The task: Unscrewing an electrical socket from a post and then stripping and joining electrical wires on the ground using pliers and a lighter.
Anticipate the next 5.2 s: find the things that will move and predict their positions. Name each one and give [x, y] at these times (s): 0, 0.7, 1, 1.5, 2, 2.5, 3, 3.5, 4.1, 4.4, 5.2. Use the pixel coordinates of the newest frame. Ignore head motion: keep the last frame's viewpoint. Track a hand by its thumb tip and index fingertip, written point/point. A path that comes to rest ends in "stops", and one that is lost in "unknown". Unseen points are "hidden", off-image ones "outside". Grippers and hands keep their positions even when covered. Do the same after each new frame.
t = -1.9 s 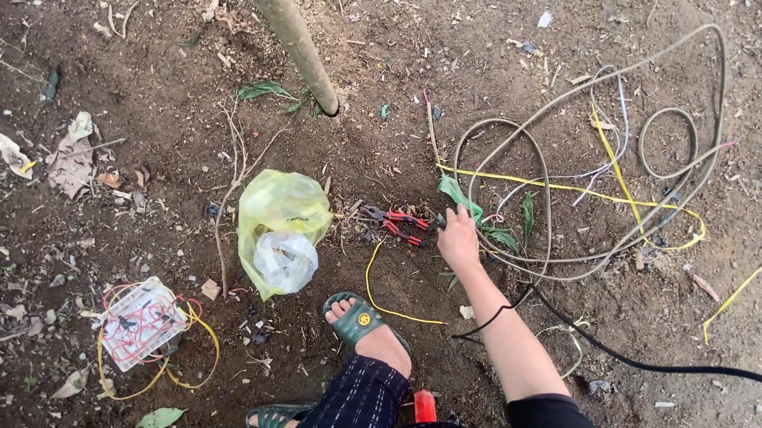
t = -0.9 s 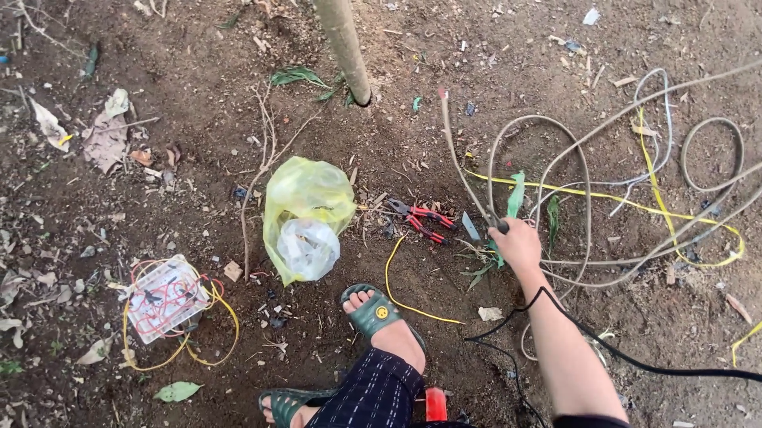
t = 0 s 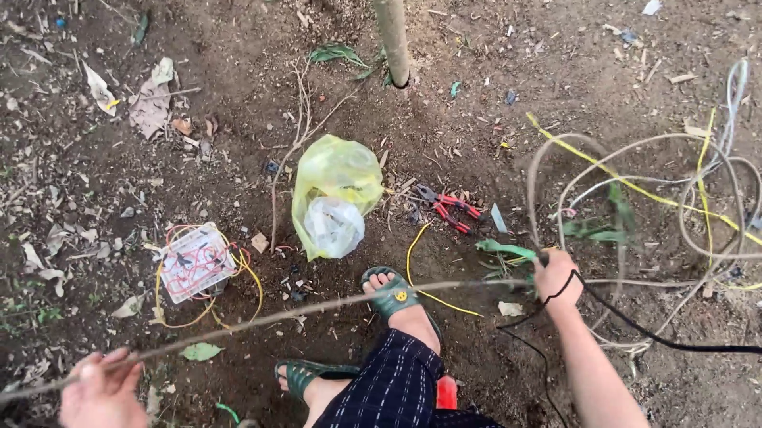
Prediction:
red-handled pliers: [446, 207] [446, 207] [440, 203] [402, 285] [361, 300] [361, 297] [359, 301] [355, 297] [350, 285] [353, 283] [409, 222]
long gray cable: [536, 282] [467, 284] [457, 288] [473, 272] [471, 271] [474, 268] [490, 256] stops
short gray cable piece: hidden hidden hidden hidden hidden hidden hidden hidden hidden [228, 307] [235, 283]
black-handled screwdriver: [543, 258] [389, 253] stops
long yellow wire: [649, 193] [560, 166] stops
thin white wire: [697, 178] [610, 175] stops
left hand: [97, 367]/[105, 356] [250, 353]/[246, 344] [294, 326]/[291, 322] [295, 278]/[290, 279] [296, 274]/[293, 276] [308, 288]/[304, 289] [340, 294]/[324, 279] [363, 298]/[357, 290] [376, 298]/[360, 296] [374, 301]/[367, 299] [309, 344]/[307, 333]
right hand: [536, 264]/[541, 255] [447, 225]/[454, 215] [449, 228]/[454, 217] [399, 332]/[401, 319] [368, 346]/[346, 303] [361, 344]/[343, 310] [365, 342]/[352, 314] [358, 334]/[359, 316] [347, 325]/[341, 307] [350, 317]/[342, 304] [420, 237]/[422, 226]

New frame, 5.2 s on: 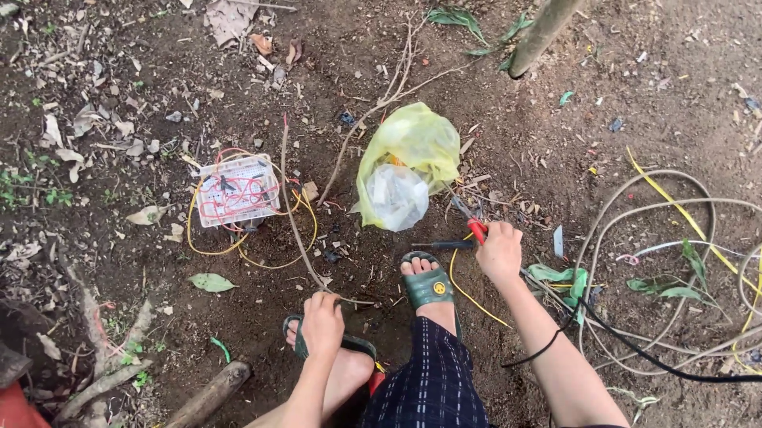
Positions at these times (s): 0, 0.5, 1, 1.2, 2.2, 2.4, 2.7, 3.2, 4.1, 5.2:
red-handled pliers: [473, 221] [474, 218] [435, 262] [355, 386] outside outside outside outside outside [325, 265]
short gray cable piece: [293, 226] [281, 229] outside outside outside outside outside outside outside outside
left hand: [338, 309]/[338, 297] [353, 316]/[355, 315] [245, 403]/[247, 378] outside outside outside outside outside outside outside/[198, 420]
right hand: [484, 241]/[488, 230] [481, 229]/[488, 217] [427, 320]/[419, 287] outside/[311, 408] outside outside outside outside outside [345, 281]/[336, 268]

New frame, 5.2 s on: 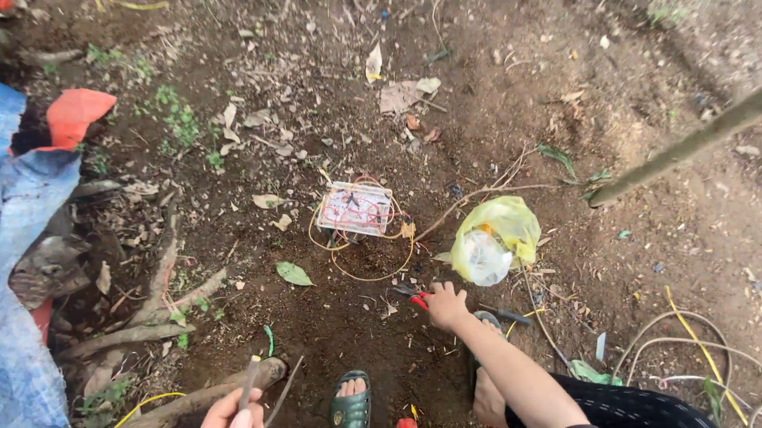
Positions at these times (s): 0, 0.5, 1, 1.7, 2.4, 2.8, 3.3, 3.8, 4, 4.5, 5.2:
red-handled pliers: [416, 296] [433, 310] stops
orange lighter: [485, 227] [485, 227] [489, 234] [392, 300] [361, 366] [376, 371] [368, 367] [365, 370] [365, 370] [365, 372] [377, 364]
short gray cable piece: [250, 383] [265, 387] [279, 391] [295, 307] [324, 333] [340, 352] [355, 353] [356, 352] [358, 353] [352, 345] [351, 350]
right hand: [433, 312]/[425, 301] [488, 240]/[487, 239] [487, 238]/[491, 233] [392, 295]/[405, 240] [371, 333]/[367, 324] [381, 330]/[360, 355] [380, 337]/[355, 356] [377, 343]/[350, 359] [377, 345]/[350, 352] [376, 343]/[352, 357] [391, 336]/[364, 347]

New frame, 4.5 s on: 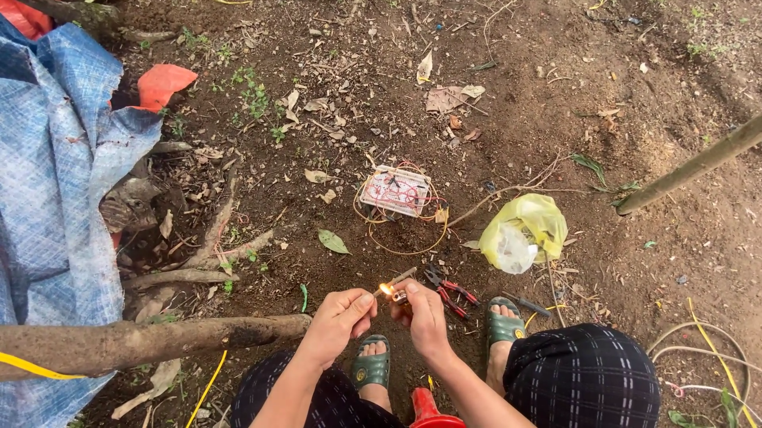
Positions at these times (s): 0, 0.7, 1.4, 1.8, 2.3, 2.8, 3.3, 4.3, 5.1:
orange lighter: [402, 303] [414, 295] [418, 291] [416, 290] [416, 289] [413, 292] stops
left hand: [370, 299]/[372, 318] [371, 300]/[374, 319] [378, 314]/[378, 317] [379, 315]/[379, 318] [375, 304]/[377, 299] [372, 302]/[378, 308] [370, 300]/[375, 309] [370, 300]/[372, 300] [375, 306]/[374, 303]
right hand: [412, 286]/[389, 296] [426, 280]/[401, 287] [428, 272]/[402, 283] [427, 274]/[405, 286] [427, 271]/[403, 285] [422, 274]/[398, 286] [418, 281]/[396, 289] stops

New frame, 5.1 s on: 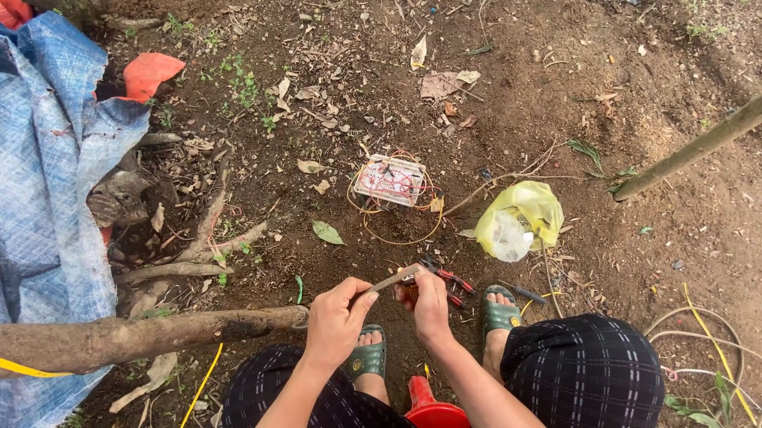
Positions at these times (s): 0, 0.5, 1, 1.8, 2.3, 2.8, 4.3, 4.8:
left hand: [372, 298]/[371, 296] [371, 298]/[377, 309] [368, 297]/[372, 312] [367, 297]/[372, 311] [371, 298]/[374, 302] [371, 302]/[370, 301] [365, 295]/[368, 313] [366, 295]/[369, 312]

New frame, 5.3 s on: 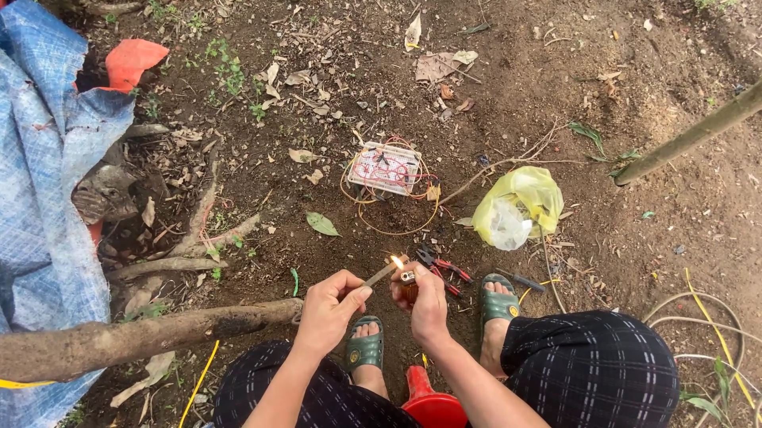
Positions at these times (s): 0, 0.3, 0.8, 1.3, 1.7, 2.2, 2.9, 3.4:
orange lighter: [408, 284] [408, 286] [402, 287] [400, 289] [403, 287] [445, 265] [482, 245] [482, 245]
short gray cable piece: [382, 273] [383, 276] [384, 277] [386, 279] [388, 277] [384, 269] [375, 260] [371, 263]
left hand: [366, 294]/[366, 295] [367, 297]/[368, 299] [369, 297]/[369, 300] [370, 298]/[370, 300] [371, 297]/[371, 300] [366, 287]/[369, 292] [357, 279]/[360, 284] [356, 283]/[360, 286]
right hand: [419, 270]/[395, 279] [419, 269]/[394, 278] [415, 271]/[391, 283] [410, 273]/[388, 286] [412, 270]/[389, 274] [479, 244]/[485, 249] [461, 268]/[461, 265] [453, 267]/[454, 267]

